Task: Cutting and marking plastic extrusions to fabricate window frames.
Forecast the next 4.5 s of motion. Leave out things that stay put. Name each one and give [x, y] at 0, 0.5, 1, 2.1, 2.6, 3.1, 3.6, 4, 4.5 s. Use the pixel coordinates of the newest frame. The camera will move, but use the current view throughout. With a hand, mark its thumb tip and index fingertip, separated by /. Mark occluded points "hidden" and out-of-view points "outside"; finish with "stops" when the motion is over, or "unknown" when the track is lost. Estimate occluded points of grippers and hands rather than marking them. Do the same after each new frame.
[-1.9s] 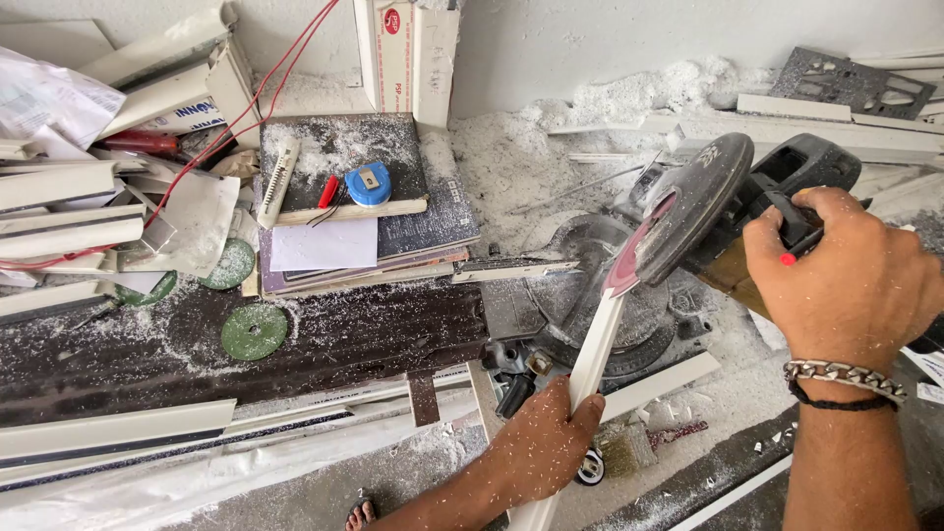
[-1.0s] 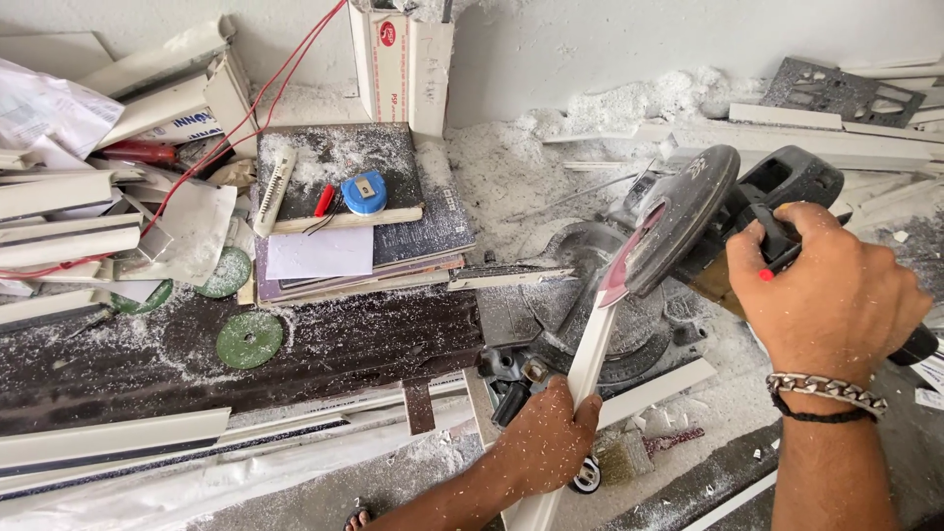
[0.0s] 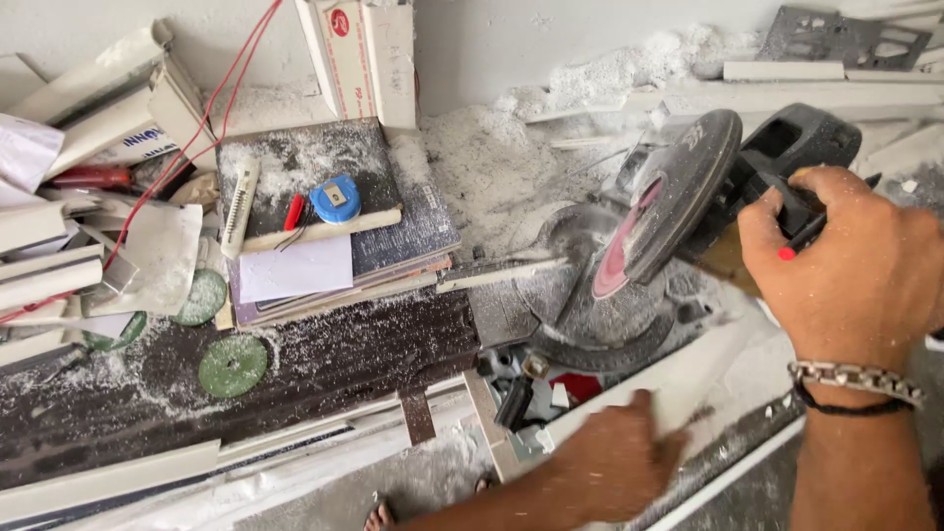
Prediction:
miter saw head with black handle: [737, 192] [769, 237] [888, 283] [742, 198] [740, 198] [739, 200] [742, 198] [741, 201] [740, 206]
short white plastic strip: [642, 401] [470, 399] [374, 397] [521, 408] [532, 393] stops
black marker pen with red end: [805, 236] [777, 273] hidden [810, 187] [798, 204] [796, 208] [800, 200] [790, 208] [781, 217]
left hand: [674, 416]/[632, 406] [478, 429]/[506, 394] [342, 388]/[269, 267] [539, 388]/[531, 362] [550, 373]/[542, 349] [557, 387]/[547, 347] [558, 391]/[548, 347] [559, 386]/[559, 351] [561, 388]/[555, 351]
right hand: [780, 204]/[804, 194] [750, 218]/[810, 210] [431, 476]/[472, 394] [769, 168]/[818, 167] [761, 184]/[812, 184] [771, 187]/[818, 189] [782, 181]/[818, 182] [773, 188]/[812, 186] [763, 195]/[800, 190]

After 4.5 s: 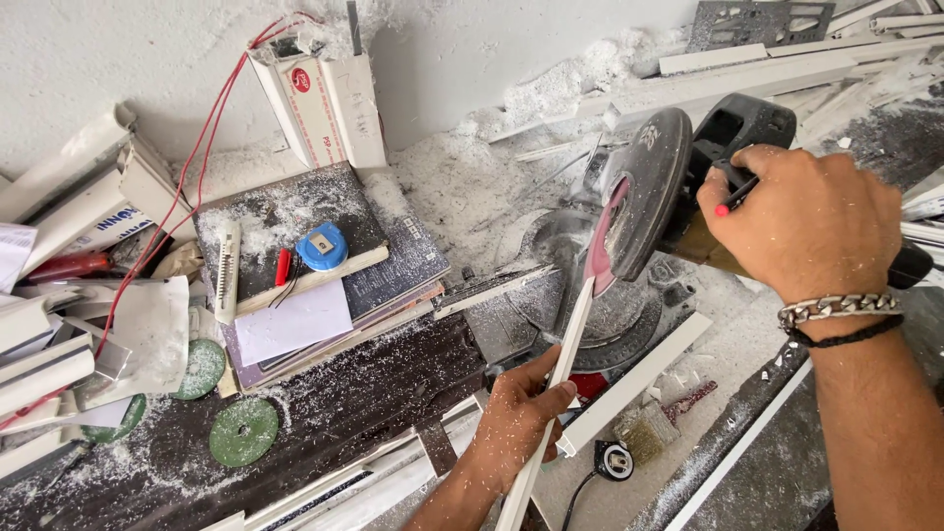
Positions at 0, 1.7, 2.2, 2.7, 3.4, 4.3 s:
miter saw head with black handle: [699, 189] [646, 238] stops
short white plastic strip: [549, 403] hidden outside outside outside outside
black marker pen with red end: [739, 195] outside outside outside outside outside
right hand: [719, 178]/[750, 168] outside outside outside outside outside

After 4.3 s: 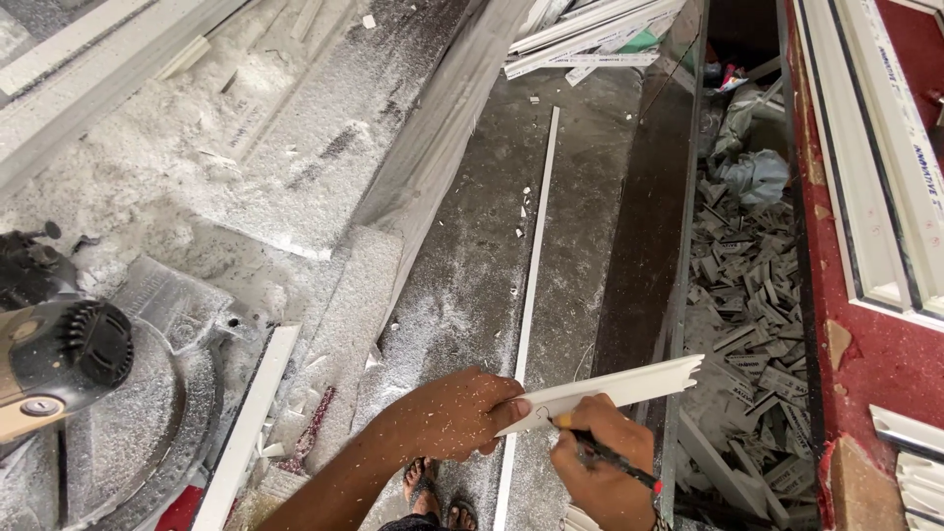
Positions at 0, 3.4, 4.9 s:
short white plastic strip: [558, 403] [893, 98] hidden
black marker pen with red end: [608, 454] [892, 138] hidden
left hand: [531, 401]/[515, 425] outside/[717, 4] outside
right hand: [560, 433]/[563, 418] [885, 114]/[874, 127] unknown

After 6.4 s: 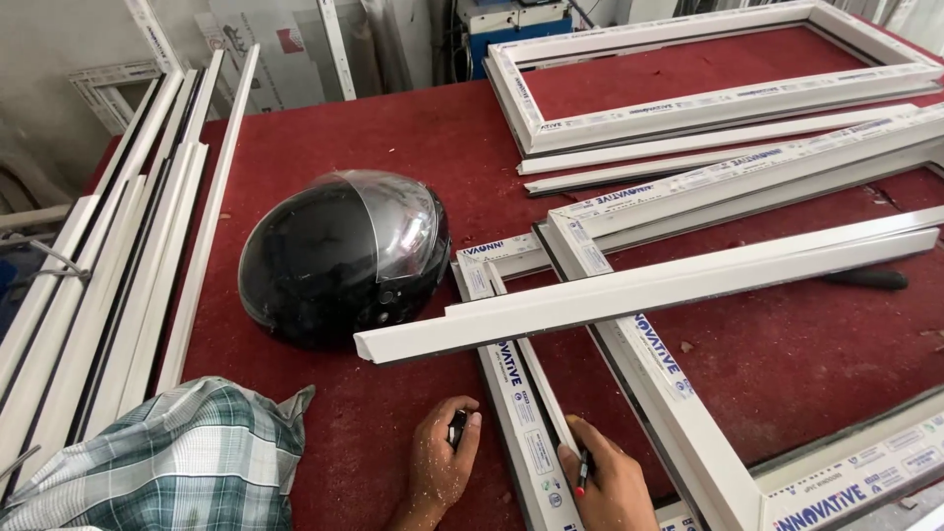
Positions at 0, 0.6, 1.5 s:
short white plastic strip: [543, 391] [541, 388] [549, 419]

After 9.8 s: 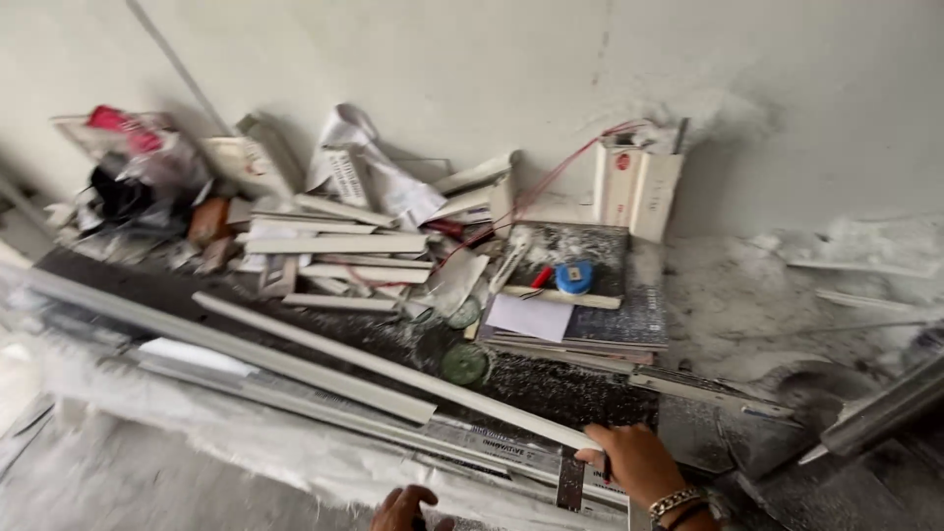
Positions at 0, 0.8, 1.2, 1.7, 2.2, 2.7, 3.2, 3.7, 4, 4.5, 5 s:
miter saw head with black handle: [892, 413] [892, 413] [892, 413] [892, 413] [892, 413] [892, 413] [892, 413] [892, 413] outside outside outside
long white plastic strip: [406, 375] [468, 384] [468, 384] [468, 384] [468, 384] [468, 384] [501, 387] [507, 375] [515, 368] stops
black marker pen with red end: [606, 465] [578, 399] [528, 347] [515, 354] [542, 321] [549, 257] stops
red pen cap: [541, 277] [541, 270] [507, 279] [496, 303] [528, 295] [547, 232] stops
black and white tape measure: hidden hidden [486, 305] [468, 324] [479, 343] [501, 342] [518, 313] stops
right hand: [576, 457]/[596, 454] [572, 366]/[553, 360] [492, 312]/[500, 302] [473, 310]/[486, 299] [505, 299]/[516, 292] [539, 422]/[568, 417] outside outside outside outside outside

